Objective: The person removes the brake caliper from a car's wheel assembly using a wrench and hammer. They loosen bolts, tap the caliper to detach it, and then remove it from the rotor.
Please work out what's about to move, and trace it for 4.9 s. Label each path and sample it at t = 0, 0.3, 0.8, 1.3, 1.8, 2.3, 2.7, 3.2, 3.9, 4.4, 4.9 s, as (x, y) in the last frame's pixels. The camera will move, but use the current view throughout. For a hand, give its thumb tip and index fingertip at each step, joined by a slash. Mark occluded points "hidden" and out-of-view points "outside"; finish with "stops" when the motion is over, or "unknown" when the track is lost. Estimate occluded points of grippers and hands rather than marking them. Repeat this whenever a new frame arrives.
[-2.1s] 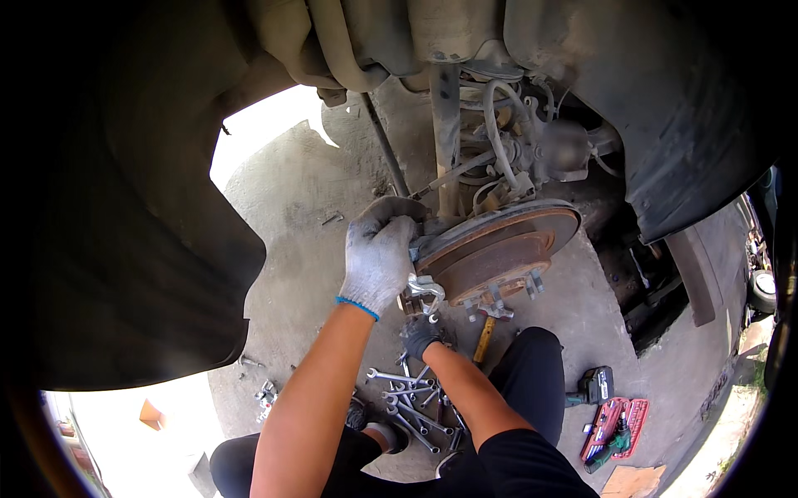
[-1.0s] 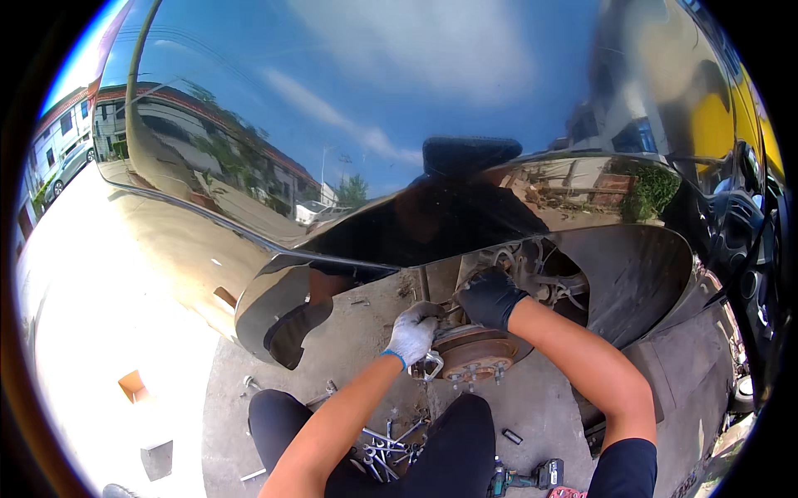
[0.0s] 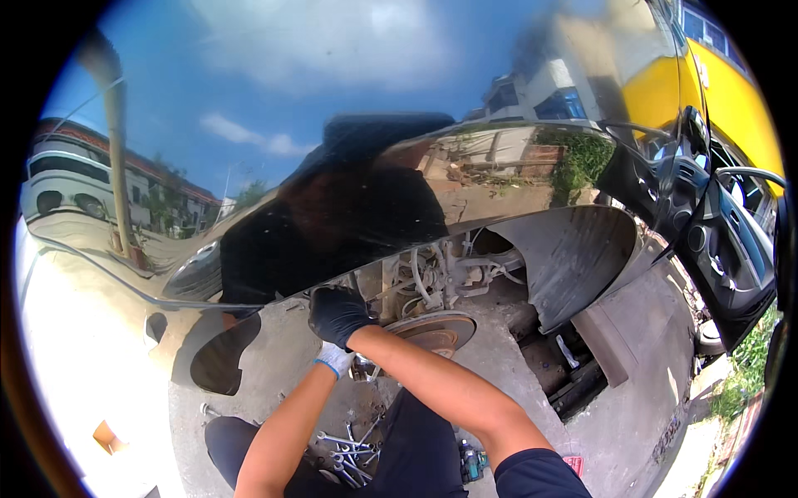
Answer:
steel combination wrench: (307, 295) (343, 271) (316, 292) (381, 305) (337, 292) (329, 301) hidden hidden hidden (377, 312) hidden
right hand: (320, 308)/(318, 298) (339, 275)/(341, 272) (329, 299)/(334, 296) (389, 266)/(392, 265) (341, 292)/(340, 283) (329, 308)/(333, 299) (372, 275)/(375, 274) (347, 297)/(352, 291) (332, 301)/(338, 294) (384, 271)/(390, 266) (318, 314)/(320, 306)

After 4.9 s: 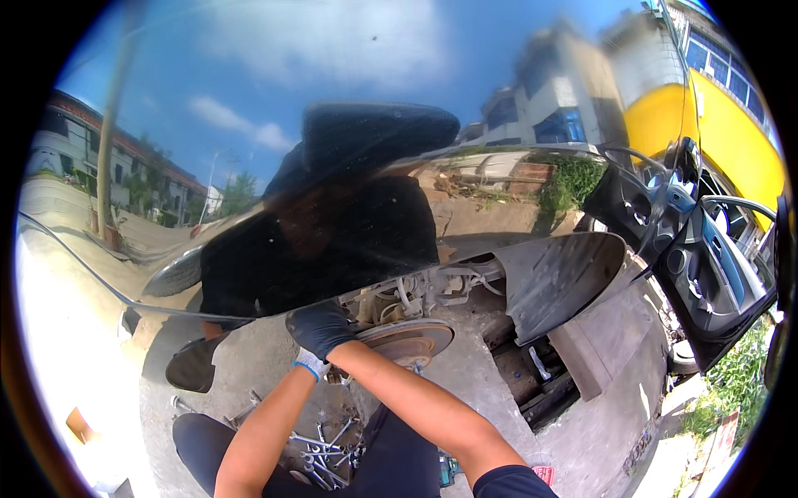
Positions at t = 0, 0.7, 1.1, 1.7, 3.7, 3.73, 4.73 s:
right hand: (296, 313)/(298, 304) (324, 286)/(326, 279) (352, 294)/(354, 283) (356, 281)/(362, 274) (345, 277)/(344, 263) (344, 278)/(343, 263) (349, 259)/(346, 246)

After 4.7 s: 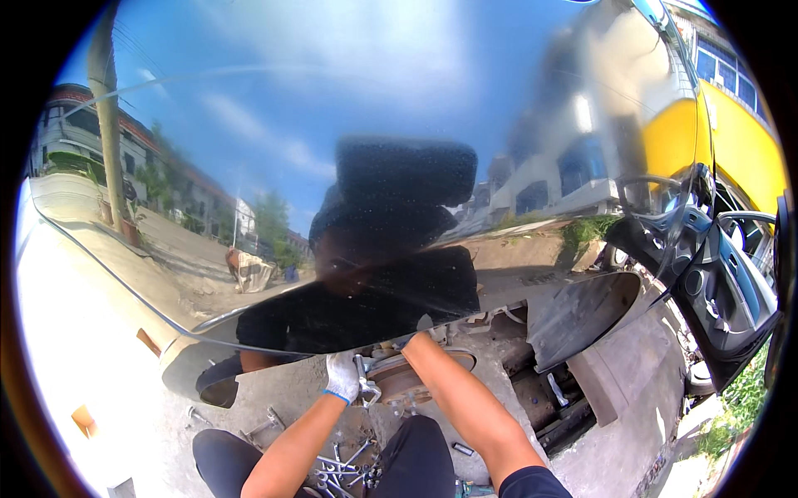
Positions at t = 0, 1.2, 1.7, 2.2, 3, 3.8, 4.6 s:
steel combination wrench: hidden hidden hidden (330, 317) (321, 308) (335, 323) (354, 330)
yellow-handled hammer: hidden hidden hidden (484, 454) (484, 454) (501, 436) (523, 349)
left hand: (360, 349)/(365, 344) (356, 346)/(367, 341) (379, 341)/(383, 341) (360, 325)/(363, 332) (354, 321)/(358, 323) (366, 332)/(367, 338) (377, 334)/(373, 346)
right hand: (373, 287)/(370, 274) (355, 322)/(352, 305) (359, 344)/(367, 327) (494, 488)/(501, 487) (403, 492)/(410, 487) (487, 449)/(479, 446) (496, 361)/(479, 368)

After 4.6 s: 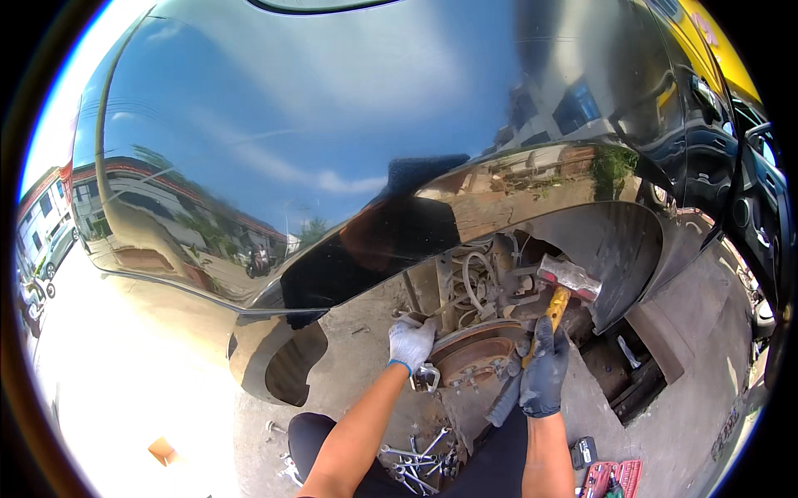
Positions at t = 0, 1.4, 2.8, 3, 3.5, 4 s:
steel combination wrench: (409, 320) (403, 328) (397, 334) (391, 334) (394, 329) (382, 325)
yellow-handled hammer: (557, 306) (456, 335) (541, 271) (399, 348) (528, 354) (540, 365)
left hand: (430, 320)/(429, 332) (422, 328)/(418, 338) (421, 326)/(416, 336) (422, 328)/(415, 334) (417, 337)/(423, 334) (411, 329)/(417, 327)
right hand: (536, 324)/(521, 333) (455, 354)/(456, 356) (514, 298)/(510, 310) (428, 347)/(439, 349) (519, 373)/(513, 384) (528, 385)/(527, 396)

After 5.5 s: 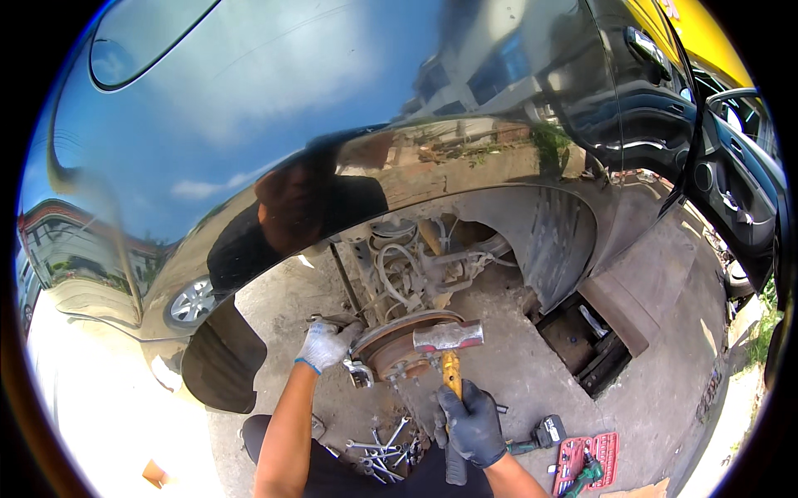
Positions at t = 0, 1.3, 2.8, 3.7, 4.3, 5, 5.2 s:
steel combination wrench: (329, 320) (330, 320) (324, 328) (335, 322) (332, 348) hidden hidden
yellow-handled hammer: (451, 369) (505, 286) (418, 308) (453, 299) (394, 284) (415, 326) (433, 359)
left hand: (358, 326)/(359, 328) (357, 321)/(357, 329) (354, 321)/(356, 332) (348, 322)/(354, 311) (346, 347)/(350, 339) (354, 341)/(362, 333) (364, 346)/(371, 338)
right hand: (441, 392)/(439, 399) (479, 301)/(467, 314) (413, 330)/(418, 337) (438, 318)/(435, 325) (387, 296)/(386, 304) (405, 293)/(402, 300) (411, 290)/(411, 298)

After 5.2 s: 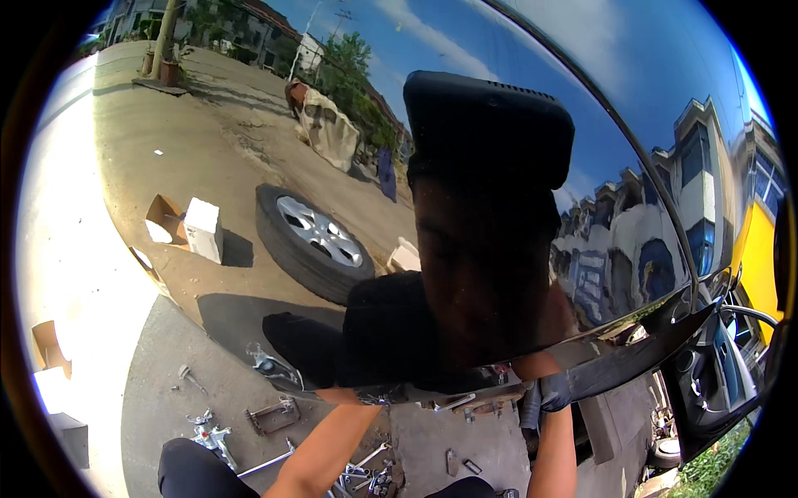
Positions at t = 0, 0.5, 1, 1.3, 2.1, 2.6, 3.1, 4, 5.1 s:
steel combination wrench: hidden hidden hidden hidden (391, 367) (388, 363) (390, 365) (409, 352) hidden
yellow-handled hammer: (530, 401) (450, 383) (447, 396) (421, 406) (448, 404) (457, 407) (462, 409) (458, 408) (496, 380)
left hand: (428, 361)/(431, 356) (428, 364)/(427, 362) (420, 363)/(420, 364) (423, 379)/(427, 373) (420, 372)/(428, 366) (419, 369)/(429, 361) (420, 369)/(428, 364) (429, 367)/(435, 360) (427, 361)/(425, 351)
right hand: (542, 335)/(535, 341) (440, 411)/(438, 414) (424, 411)/(440, 407) (408, 420)/(423, 418) (436, 426)/(434, 424) (441, 430)/(438, 425) (447, 431)/(441, 424) (444, 434)/(437, 425) (485, 393)/(476, 403)

